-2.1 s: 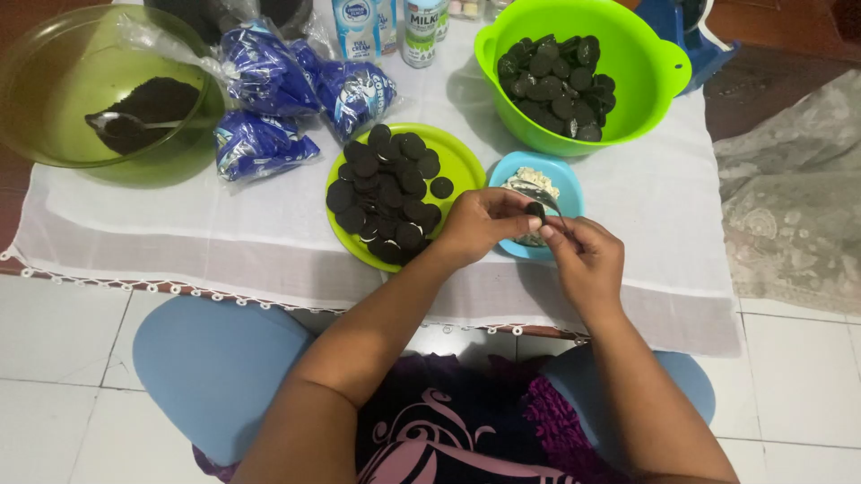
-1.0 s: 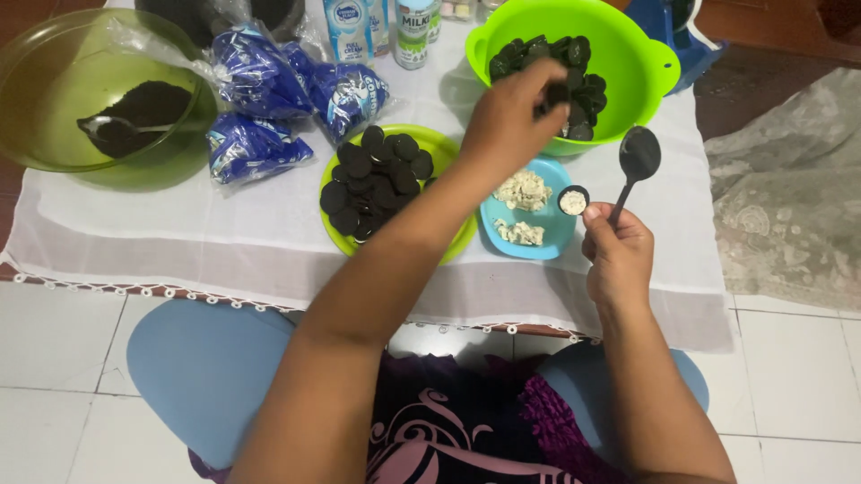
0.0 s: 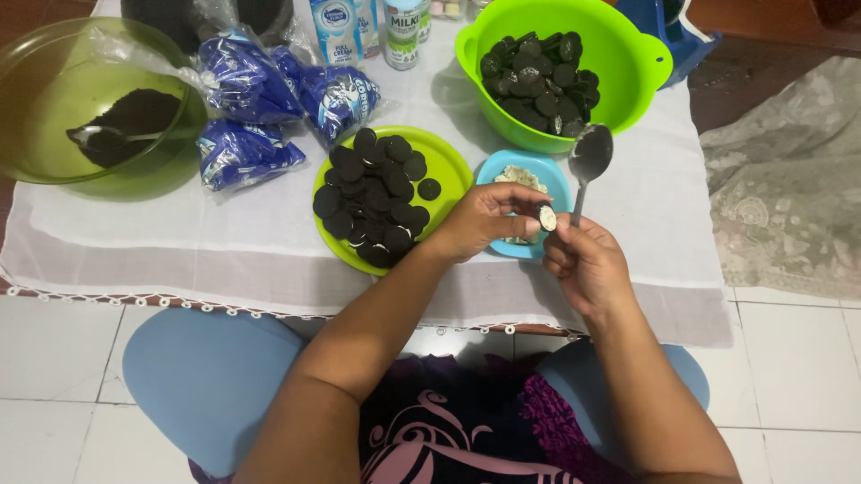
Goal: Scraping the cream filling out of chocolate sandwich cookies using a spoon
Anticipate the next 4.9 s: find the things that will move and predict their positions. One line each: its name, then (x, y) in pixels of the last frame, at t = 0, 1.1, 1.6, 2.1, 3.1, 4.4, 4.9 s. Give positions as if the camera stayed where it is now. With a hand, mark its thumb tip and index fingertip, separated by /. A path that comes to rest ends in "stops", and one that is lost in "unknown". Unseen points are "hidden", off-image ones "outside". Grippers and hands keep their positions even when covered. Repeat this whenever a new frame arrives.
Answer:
metal spoon: (584, 181) (547, 210) (549, 210) (556, 209) (575, 200) (590, 200) (559, 179)
chocolate sandwich cookie: (546, 218) (517, 187) (526, 194) (527, 190) (543, 215) hidden hidden
chocolate sandwich cookie: (429, 188) (429, 188) (429, 188) (429, 188) (429, 188) hidden (527, 190)
left hand: (541, 229)/(547, 195) (527, 204)/(516, 171) (532, 211)/(524, 178) (531, 205)/(521, 173) (542, 231)/(543, 183) (429, 175)/(435, 177) (529, 206)/(521, 183)
right hand: (558, 223)/(554, 228) (568, 246)/(553, 247) (568, 245)/(554, 247) (571, 247)/(555, 250) (586, 236)/(565, 237) (597, 234)/(578, 235) (541, 224)/(545, 205)

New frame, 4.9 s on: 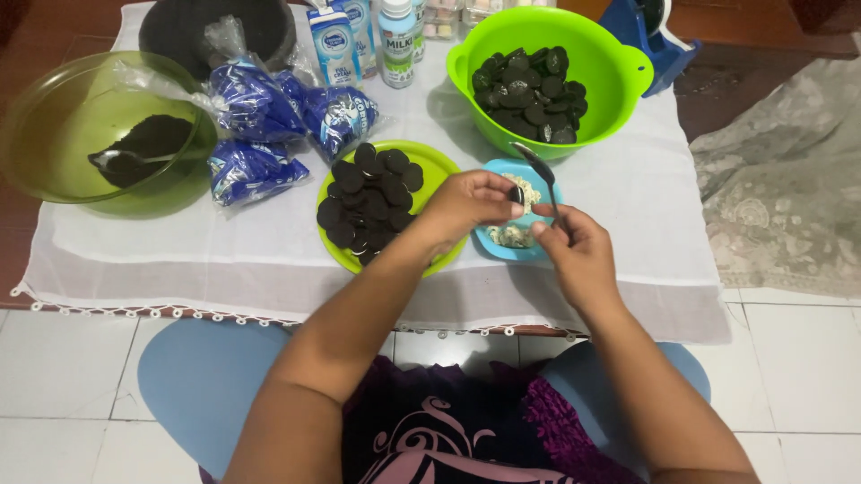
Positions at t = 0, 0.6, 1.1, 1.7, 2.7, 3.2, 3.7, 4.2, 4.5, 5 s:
metal spoon: (549, 184) (593, 182) (613, 176) (587, 178) (555, 215) (556, 213) (555, 213) (558, 210) (561, 210) (574, 206)
chocolate sandwich cookie: (517, 195) (549, 202) (569, 197) (552, 206) (527, 196) (526, 198) (532, 198) (533, 198) (536, 203) (545, 220)
chocolate cookie half: hidden (524, 208) (540, 130) hidden hidden hidden hidden hidden hidden hidden
left hand: (521, 212)/(513, 190) (527, 220)/(527, 199) (545, 146)/(541, 114) (548, 228)/(547, 191) (532, 208)/(523, 182) (532, 210)/(523, 185) (535, 210)/(528, 186) (540, 215)/(531, 191) (541, 220)/(535, 193) (544, 235)/(543, 192)
right hand: (533, 228)/(537, 210) (564, 211)/(564, 210) (581, 207)/(580, 210) (561, 215)/(561, 224) (577, 245)/(559, 243) (577, 241)/(561, 241) (576, 244)/(559, 245) (579, 238)/(562, 240) (581, 238)/(565, 240) (591, 239)/(573, 240)

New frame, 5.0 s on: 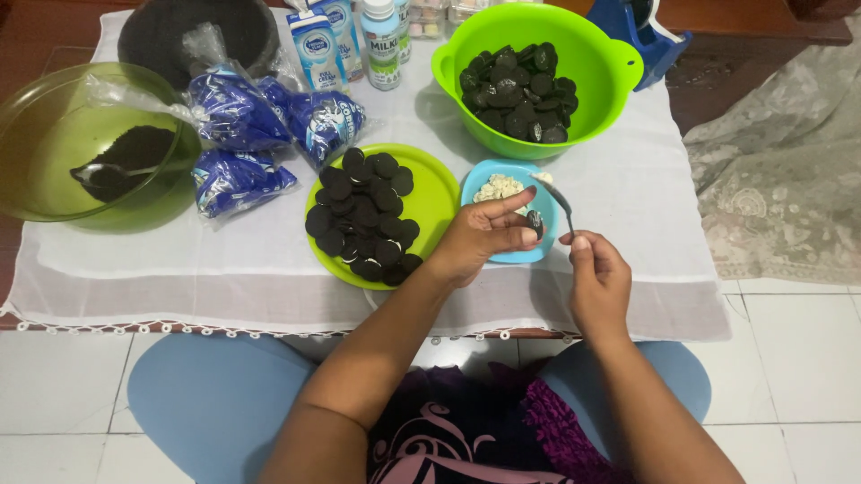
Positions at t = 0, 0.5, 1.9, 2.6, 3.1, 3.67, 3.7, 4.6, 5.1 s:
metal spoon: (564, 207) (566, 204) (585, 202) (529, 168) (536, 177) (587, 165) (590, 165) (540, 185) (592, 163)
chocolate sandwich cookie: hidden hidden hidden hidden (517, 195) (544, 188) (546, 188) (512, 218) (549, 199)
chocolate cookie half: hidden hidden hidden hidden hidden (520, 195) (519, 195) (506, 170) (516, 97)
left hand: (534, 237)/(532, 194) (537, 249)/(534, 197) (450, 177)/(450, 159) (416, 222)/(418, 215) (519, 199)/(513, 183) (520, 199)/(520, 178) (520, 199)/(521, 177) (507, 181)/(501, 150) (532, 102)/(525, 58)
right hand: (582, 240)/(564, 241) (585, 235)/(567, 238) (597, 234)/(576, 237) (543, 206)/(525, 205) (520, 221)/(526, 203) (555, 198)/(558, 195) (558, 198)/(561, 195) (523, 224)/(526, 218) (563, 205)/(566, 208)

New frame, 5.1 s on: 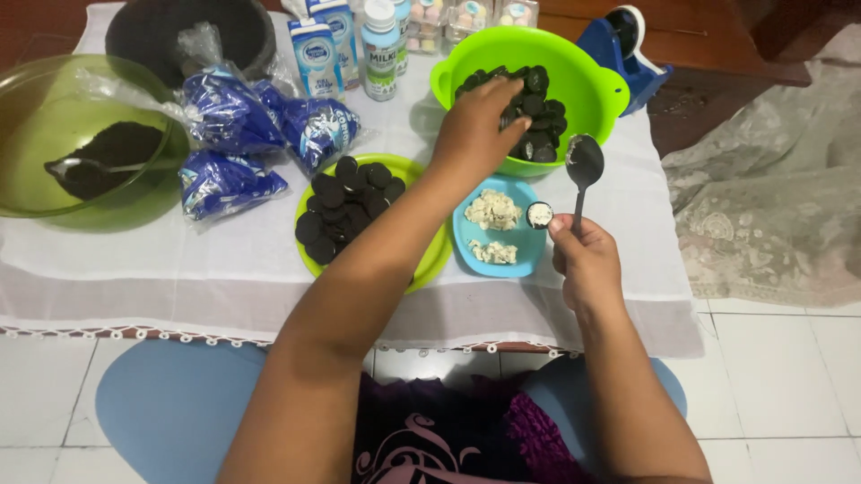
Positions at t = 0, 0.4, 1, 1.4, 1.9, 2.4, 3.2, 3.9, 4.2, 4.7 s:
metal spoon: (583, 183) (572, 182) (550, 215) (536, 220) (537, 218) (539, 215) (538, 219) (544, 213) (554, 206) (587, 200)
chocolate sandwich cookie: (540, 215) (538, 208) (508, 194) (506, 196) (512, 204) (520, 208) (509, 198) (525, 216) (527, 223) (527, 148)
left hand: (527, 121)/(521, 79) (529, 232)/(532, 191) (516, 211)/(500, 176) (514, 212)/(501, 183) (518, 219)/(509, 190) (523, 225)/(515, 199) (515, 215)/(504, 184) (525, 234)/(518, 194) (523, 240)/(522, 193) (537, 163)/(533, 133)
right hand: (553, 222)/(556, 224) (547, 218)/(548, 230) (562, 245)/(544, 247) (555, 251)/(538, 251) (555, 248)/(537, 251) (556, 243)/(538, 246) (555, 251)/(538, 256) (558, 241)/(541, 246) (566, 237)/(546, 242) (594, 232)/(570, 236)

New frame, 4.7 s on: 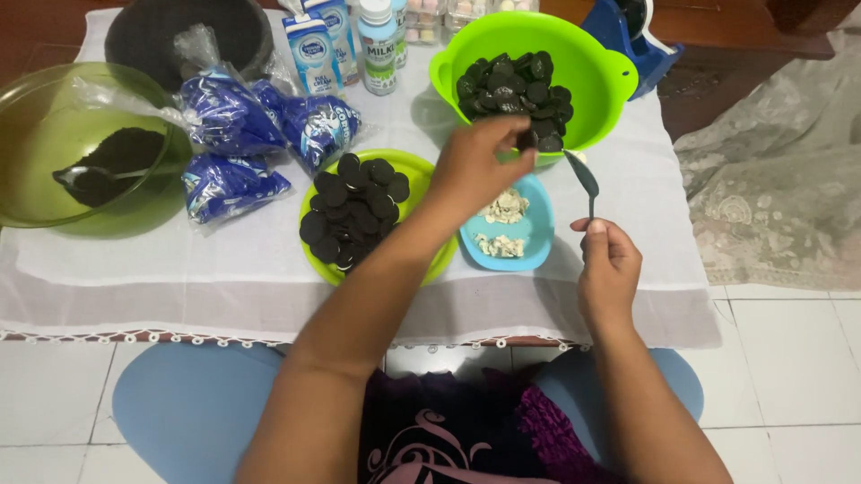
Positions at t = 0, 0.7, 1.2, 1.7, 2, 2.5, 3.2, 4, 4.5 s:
metal spoon: (589, 190) (567, 197) (551, 183) (535, 176) (536, 182) (586, 164) (549, 177) (533, 205) (535, 204)
chocolate sandwich cookie: hidden hidden (462, 205) (516, 200) (514, 201) (511, 197) (500, 182) (500, 182) (510, 188)
left hand: (536, 153)/(532, 122) (403, 221)/(408, 220) (461, 218)/(458, 203) (516, 198)/(513, 186) (516, 212)/(512, 191) (515, 208)/(514, 185) (511, 200)/(498, 166) (511, 203)/(499, 170) (515, 204)/(507, 176)
right hand: (597, 222)/(573, 227) (580, 229)/(558, 237) (563, 222)/(543, 220) (521, 218)/(526, 199) (520, 220)/(526, 206) (555, 197)/(554, 201) (566, 207)/(550, 209) (556, 239)/(541, 237) (555, 237)/(539, 238)

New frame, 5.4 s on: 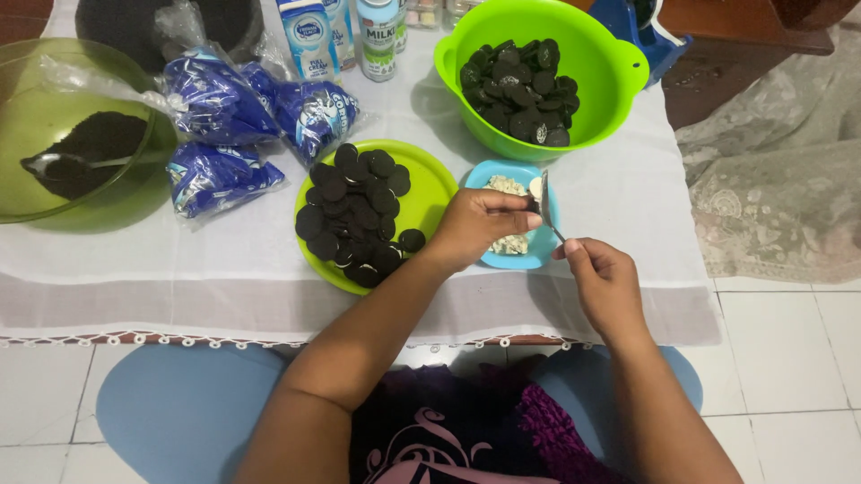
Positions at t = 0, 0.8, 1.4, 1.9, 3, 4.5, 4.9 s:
metal spoon: (550, 219) (589, 229) (563, 246) (590, 232) (599, 206) (540, 177) (528, 189)
chocolate sandwich cookie: (533, 206) (511, 235) (501, 234) (515, 218) (565, 190) hidden hidden
chocolate sandwich cookie: hidden hidden hidden hidden hidden (389, 147) (516, 212)
left hand: (534, 222)/(530, 199) (514, 250)/(512, 230) (502, 249)/(505, 225) (513, 228)/(521, 212) (563, 196)/(565, 171) (398, 160)/(395, 130) (514, 216)/(509, 193)
right hand: (569, 239)/(554, 252) (612, 254)/(607, 254) (597, 262)/(597, 258) (614, 254)/(606, 258) (606, 241)/(587, 233) (552, 212)/(534, 208) (521, 230)/(526, 210)

